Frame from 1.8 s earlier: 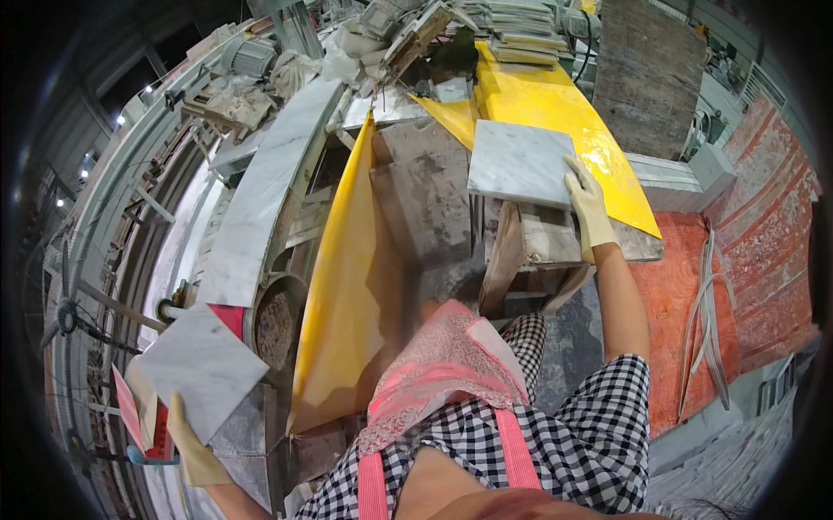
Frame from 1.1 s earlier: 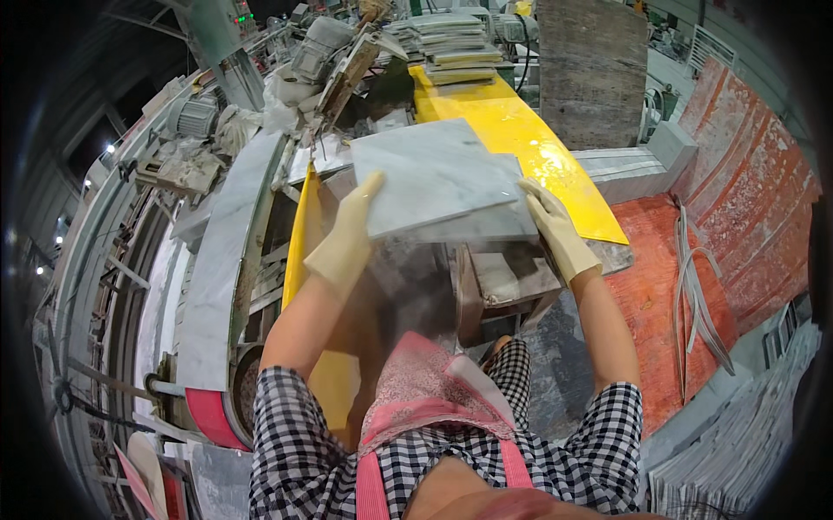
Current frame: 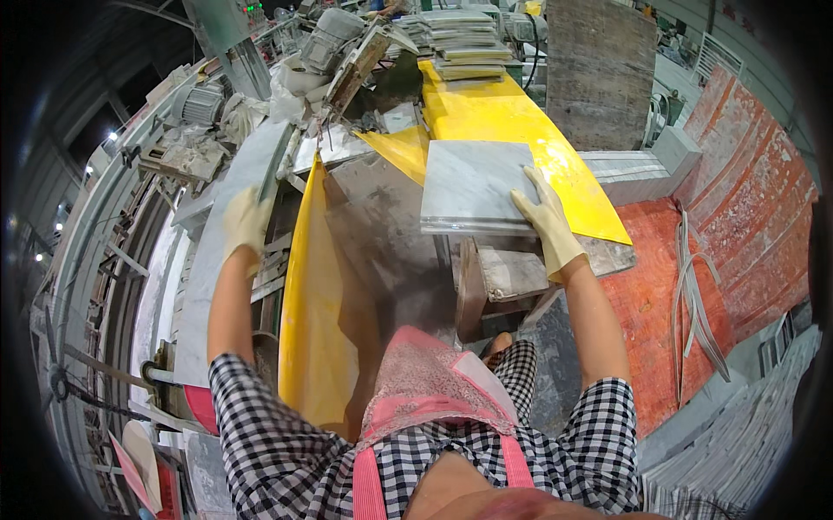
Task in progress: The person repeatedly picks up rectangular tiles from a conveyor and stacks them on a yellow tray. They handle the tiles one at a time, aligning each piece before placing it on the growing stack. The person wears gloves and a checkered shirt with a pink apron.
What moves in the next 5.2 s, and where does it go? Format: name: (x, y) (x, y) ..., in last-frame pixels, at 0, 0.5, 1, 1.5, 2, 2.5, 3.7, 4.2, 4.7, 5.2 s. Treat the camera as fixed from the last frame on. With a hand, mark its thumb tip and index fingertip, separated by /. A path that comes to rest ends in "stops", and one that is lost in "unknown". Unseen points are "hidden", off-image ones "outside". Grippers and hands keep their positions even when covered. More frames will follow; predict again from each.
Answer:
stack of grey marble tiles: (478, 198) (481, 192) (486, 186) (471, 186) (467, 206) (462, 190) (458, 180) (473, 190) (447, 183) (444, 174)
grey marble tile: (198, 341) (209, 360) (188, 351) (181, 209) (467, 180) (479, 175) (479, 175) (479, 175) hidden hidden
grey marble tile: hidden (212, 278) (212, 278) (212, 278) (212, 278) (212, 278) (146, 253) (403, 144) (449, 163) (446, 161)
left hand: (265, 199)/(257, 189) (197, 337)/(186, 356) (162, 321)/(158, 337) (126, 212)/(129, 212) (415, 157)/(422, 165) (305, 167)/(295, 155) (117, 239)/(120, 243) (345, 144)/(346, 148) (399, 159)/(396, 185) (404, 154)/(397, 161)
right hand: (512, 195)/(527, 170) (530, 191)/(527, 170) (538, 191)/(525, 167) (512, 187)/(518, 170) (523, 180)/(524, 163) (509, 205)/(498, 174) (503, 182)/(507, 158) (519, 181)/(519, 162) (486, 172)/(505, 152) (479, 168)/(497, 148)

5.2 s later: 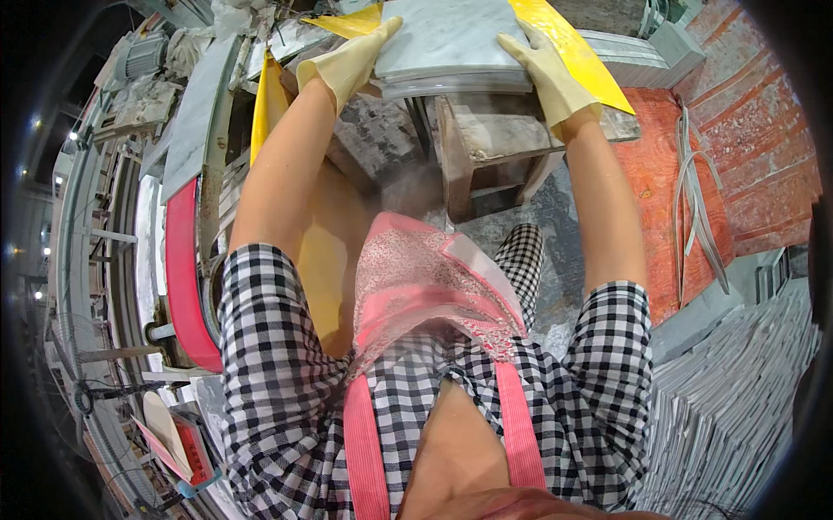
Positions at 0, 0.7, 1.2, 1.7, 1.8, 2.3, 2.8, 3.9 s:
stack of grey marble tiles: (450, 47) (405, 82) (408, 95) (420, 84) (422, 79) (490, 46) (707, 168) (684, 22)
grey marble tile: (449, 34) (404, 68) (404, 84) (416, 76) (418, 69) (503, 27) (692, 186) (683, 38)
left hand: (400, 26)/(388, 39) (362, 70)/(369, 87) (360, 92)/(373, 99) (371, 97)/(382, 106) (369, 89)/(378, 101) (441, 12)/(409, 31) (692, 139)/(669, 137) (680, 26)/(648, 21)
right hand: (495, 38)/(511, 19) (443, 91)/(472, 63) (443, 83)/(465, 80) (458, 53)/(478, 68) (464, 55)/(481, 71) (551, 46)/(538, 69) (744, 191)/(732, 200) (702, 16)/(694, 26)

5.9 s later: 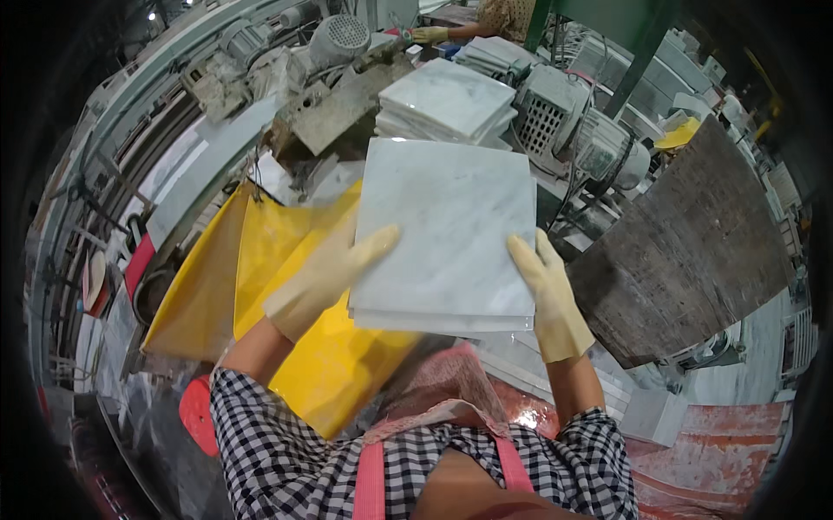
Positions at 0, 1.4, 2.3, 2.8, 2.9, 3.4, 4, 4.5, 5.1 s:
stack of grey marble tiles: (445, 234) (458, 72) (455, 81) (444, 80) (444, 75) (455, 78) hidden hidden hidden
grey marble tile: (445, 227) (461, 63) (458, 69) (446, 69) (446, 63) (458, 67) hidden hidden hidden
left hand: (400, 232)/(393, 204) (432, 35)/(417, 43) (395, 61)/(393, 72) (388, 55)/(391, 69) (386, 52)/(388, 65) (379, 49)/(388, 60) (354, 355)/(358, 324) (331, 372)/(328, 348) (319, 374)/(330, 362)
right hand: (510, 237)/(509, 221) (476, 92)/(501, 77) (480, 80)/(508, 71) (479, 81)/(501, 72) (480, 83)/(502, 73) (535, 112)/(549, 99) outside (475, 507)/(469, 505) (357, 393)/(363, 381)

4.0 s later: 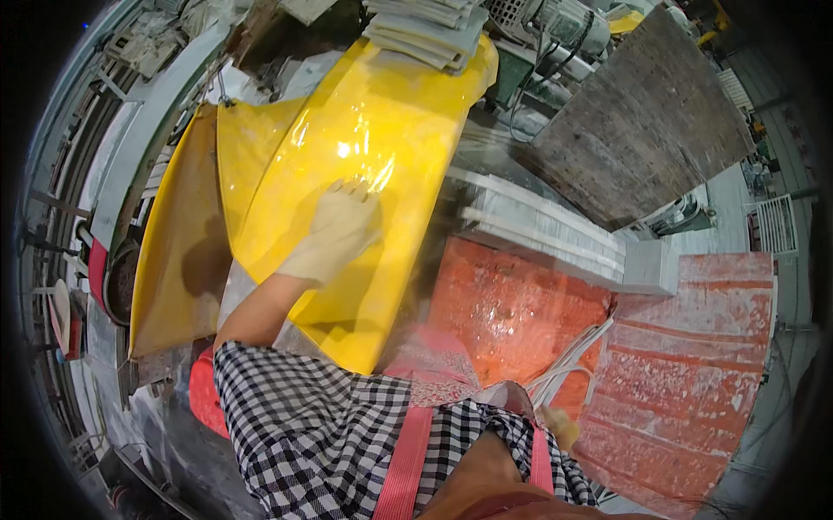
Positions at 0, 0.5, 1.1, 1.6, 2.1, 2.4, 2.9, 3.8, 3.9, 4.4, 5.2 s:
grey marble tile: hidden hidden (99, 238) (99, 238) (101, 236) (114, 192) (108, 230) (98, 180) (164, 191) (300, 229) (305, 227)
grey marble tile: hidden hidden hidden hidden hidden hidden hidden (111, 182) (111, 182) (111, 182) (137, 183)
left hand: (377, 226)/(374, 190) (352, 260)/(343, 233) (345, 257)/(354, 240) (139, 208)/(132, 197) (141, 216)/(128, 203) (135, 206)/(133, 198) (111, 209)/(113, 212) (126, 142)/(145, 136) (196, 149)/(215, 148) (302, 157)/(298, 168) (140, 176)/(131, 175)
right hand: (542, 402)/(544, 408) (533, 378)/(524, 380) (397, 260)/(398, 249) (373, 263)/(390, 241) (367, 266)/(385, 245) (359, 264)/(380, 243) (371, 265)/(393, 243) (351, 259)/(370, 235) (359, 252)/(381, 228) (344, 249)/(367, 225) (346, 254)/(371, 231)

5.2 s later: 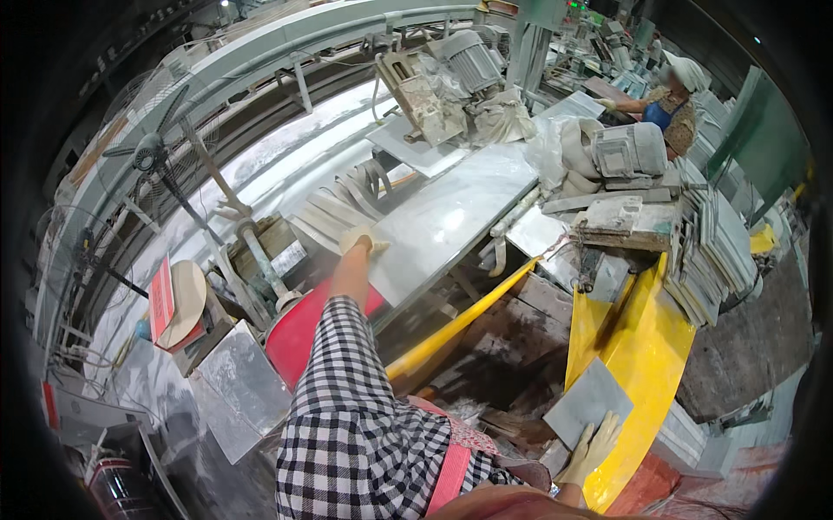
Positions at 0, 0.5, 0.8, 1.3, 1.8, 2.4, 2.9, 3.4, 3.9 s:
grey marble tile: (401, 263) (421, 258) (526, 272) (604, 406) (595, 406) (595, 402) (596, 401) (595, 406) (596, 410)
left hand: (388, 248)/(366, 232) (412, 237)/(397, 228) (502, 259)/(497, 264) (596, 391)/(590, 399) (579, 387)/(573, 374) (576, 394)/(565, 380) (579, 385)/(570, 386) (564, 373)/(556, 371) (557, 392)/(550, 392)
right hand: (591, 426)/(611, 415) (590, 423)/(609, 411) (594, 423)/(610, 412) (607, 428)/(622, 419) (595, 428)/(614, 419) (594, 427)/(613, 419) (594, 426)/(613, 419) (589, 431)/(609, 421) (570, 449)/(601, 439)

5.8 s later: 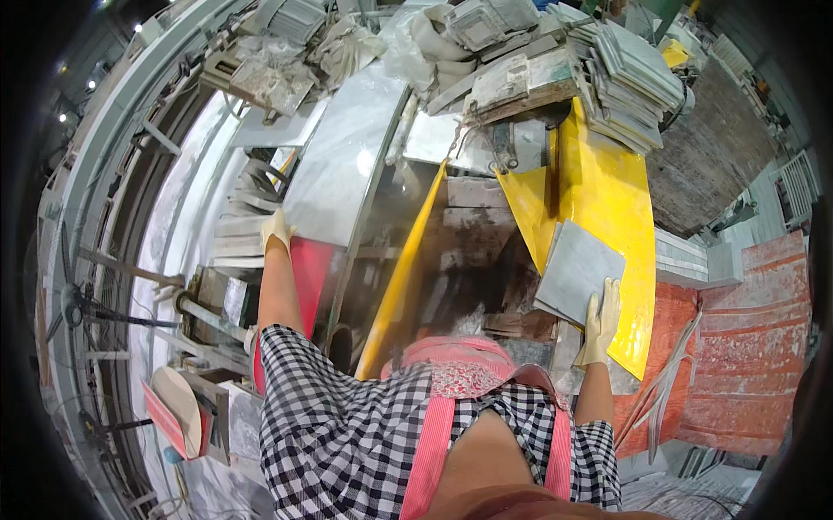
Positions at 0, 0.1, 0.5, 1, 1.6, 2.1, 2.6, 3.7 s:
grey marble tile: (321, 211) (320, 209) (317, 196) (337, 195) (580, 257) (574, 271) stops
grey marble tile: hidden hidden (361, 136) (361, 136) (361, 136) (361, 136) (343, 145) (345, 147)
left hand: (279, 206)/(280, 212) (269, 211)/(276, 215) (268, 194)/(274, 204) (281, 190)/(284, 197) (527, 239)/(527, 249) (501, 200)/(487, 211) (370, 174)/(370, 181) (354, 153)/(363, 168)
right hand: (596, 297)/(609, 279) (596, 297)/(610, 281) (595, 300)/(611, 283) (588, 293)/(604, 277) (591, 271)/(600, 257) (592, 291)/(609, 274) (608, 302)/(623, 286) unknown

